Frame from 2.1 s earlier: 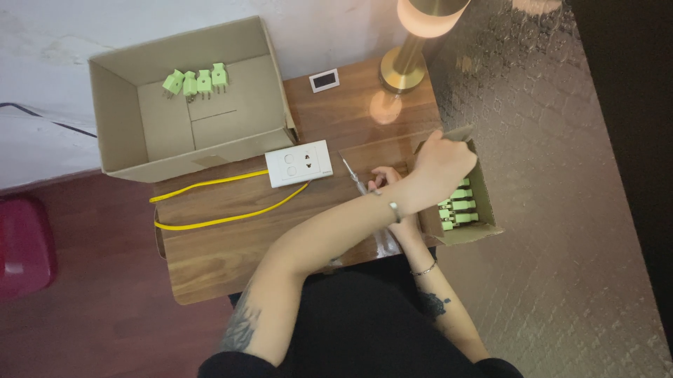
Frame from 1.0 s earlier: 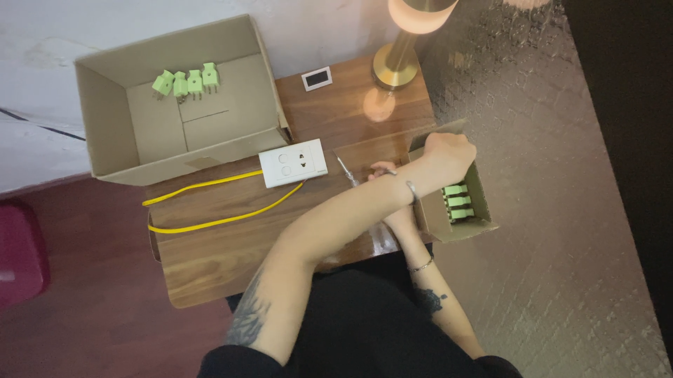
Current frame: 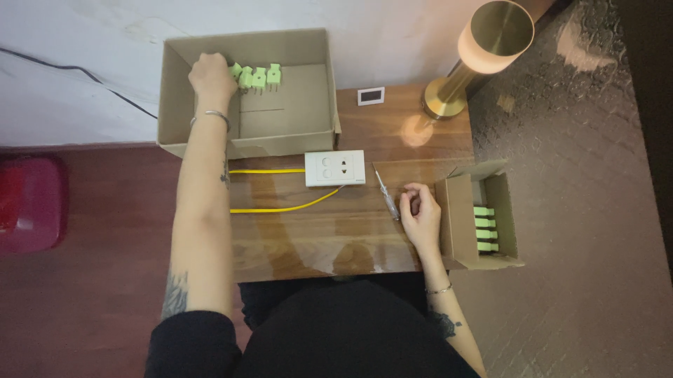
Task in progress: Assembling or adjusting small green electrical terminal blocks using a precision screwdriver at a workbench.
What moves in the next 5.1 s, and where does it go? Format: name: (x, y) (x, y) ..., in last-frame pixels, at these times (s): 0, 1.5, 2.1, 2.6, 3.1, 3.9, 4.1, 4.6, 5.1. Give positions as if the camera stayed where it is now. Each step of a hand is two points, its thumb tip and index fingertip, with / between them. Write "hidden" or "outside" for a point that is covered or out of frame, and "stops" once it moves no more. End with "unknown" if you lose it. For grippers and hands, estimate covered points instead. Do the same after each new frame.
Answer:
green two-pin plug body: (234, 71) (359, 207) (363, 202) (361, 200) (360, 200) stops
clear-handled screwdriver: (386, 195) (386, 195) (386, 195) (390, 188) (399, 184) (382, 191) (378, 191) (372, 192) (369, 193)
left hand: (224, 81)/(221, 72) (368, 212)/(364, 201) (370, 212)/(362, 193) (367, 208)/(360, 195) stops
right hand: (406, 195)/(405, 190) (408, 193)/(409, 187) (406, 194)/(407, 187) (388, 199)/(400, 193) (400, 192)/(408, 193) (371, 192)/(377, 189) (369, 191)/(375, 188) (367, 197)/(364, 184) (359, 198)/(365, 189)

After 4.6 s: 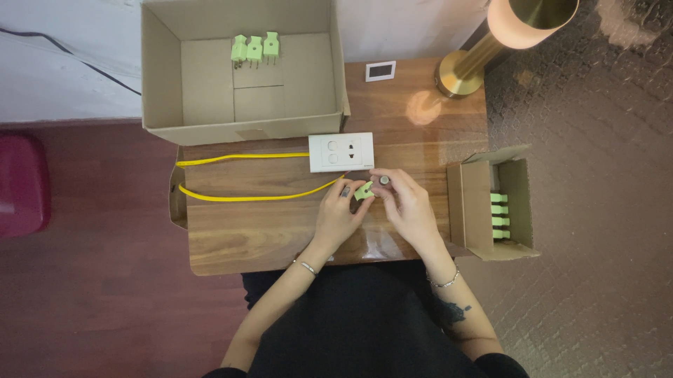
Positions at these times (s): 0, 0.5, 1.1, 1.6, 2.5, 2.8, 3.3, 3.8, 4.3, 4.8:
right hand: (375, 188)/(372, 174) (366, 189)/(372, 180) (368, 190)/(365, 188) (376, 194)/(361, 182) (364, 196)/(369, 185) (378, 186)/(363, 176) (361, 200)/(368, 188) (366, 197)/(366, 171) (376, 187)/(365, 182) (364, 195)/(368, 183)

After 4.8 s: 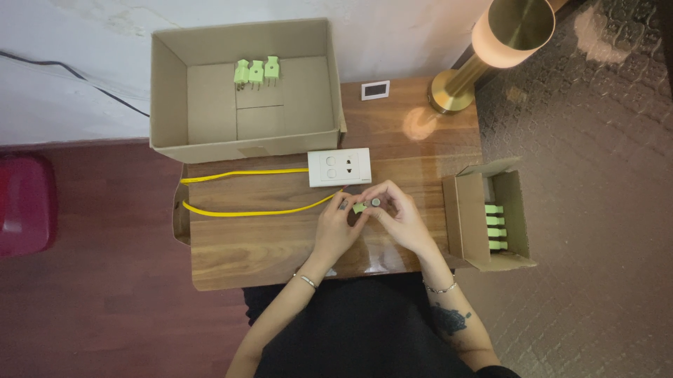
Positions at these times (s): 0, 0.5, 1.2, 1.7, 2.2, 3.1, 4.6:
clear-handled screwdriver: (373, 203) (375, 197) (373, 198) (373, 201) (376, 205) (376, 200) (402, 164)
right hand: (361, 208)/(365, 197) (365, 209)/(364, 186) (363, 209)/(363, 185) (369, 205)/(365, 199) (361, 213)/(365, 197) (368, 204)/(367, 195) (401, 191)/(400, 187)

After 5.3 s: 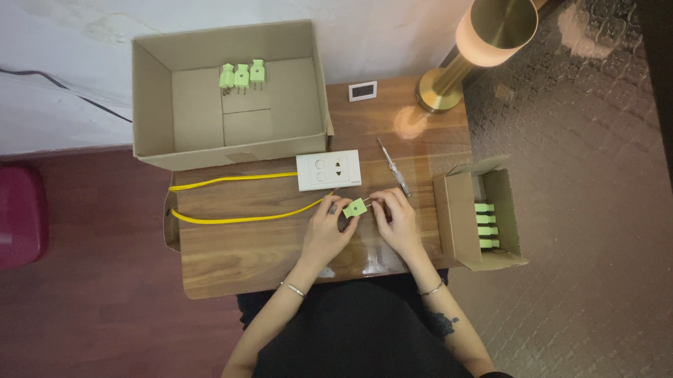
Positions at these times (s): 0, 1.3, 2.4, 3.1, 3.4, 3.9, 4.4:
green plug cover: hidden (354, 218) (360, 205) (359, 204) (362, 202) (363, 195) (364, 195)
left hand: (355, 219)/(350, 204) (352, 232)/(350, 214) stops
right hand: (375, 203)/(370, 198) (359, 229)/(359, 213) (371, 208)/(363, 203) (371, 208)/(361, 203) (371, 206)/(363, 200) (373, 205)/(365, 199) (370, 213)/(367, 211)

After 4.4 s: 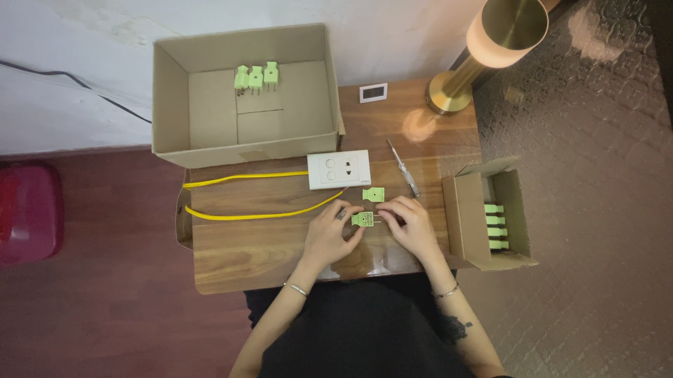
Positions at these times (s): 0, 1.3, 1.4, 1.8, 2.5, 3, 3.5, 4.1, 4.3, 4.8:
left hand: (360, 231)/(362, 213) (362, 230)/(361, 214) (362, 229)/(361, 214) (363, 228)/(361, 214) (362, 229)/(361, 214) (361, 233)/(360, 215) (332, 202)/(335, 194) (344, 217)/(342, 219) (348, 227)/(350, 228) (342, 223)/(349, 226)
right hand: (380, 211)/(376, 209) (386, 209)/(385, 208) (386, 209)/(384, 207) (378, 220)/(378, 216) (381, 220)/(381, 217) (383, 215)/(382, 212) (371, 225)/(371, 212) stops

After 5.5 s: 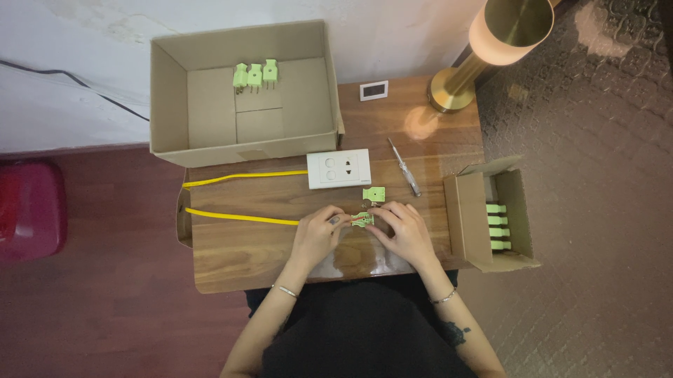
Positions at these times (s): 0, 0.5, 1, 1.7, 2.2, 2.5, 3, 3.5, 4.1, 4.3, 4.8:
right hand: (368, 227)/(368, 213) (368, 226)/(369, 212) (374, 221)/(375, 209) (384, 213)/(385, 212) (379, 219)/(377, 219) (380, 220)/(377, 222) (382, 215)/(379, 213) (387, 207)/(386, 204) (383, 213)/(383, 212) (381, 215)/(381, 215) (373, 220)/(374, 218)

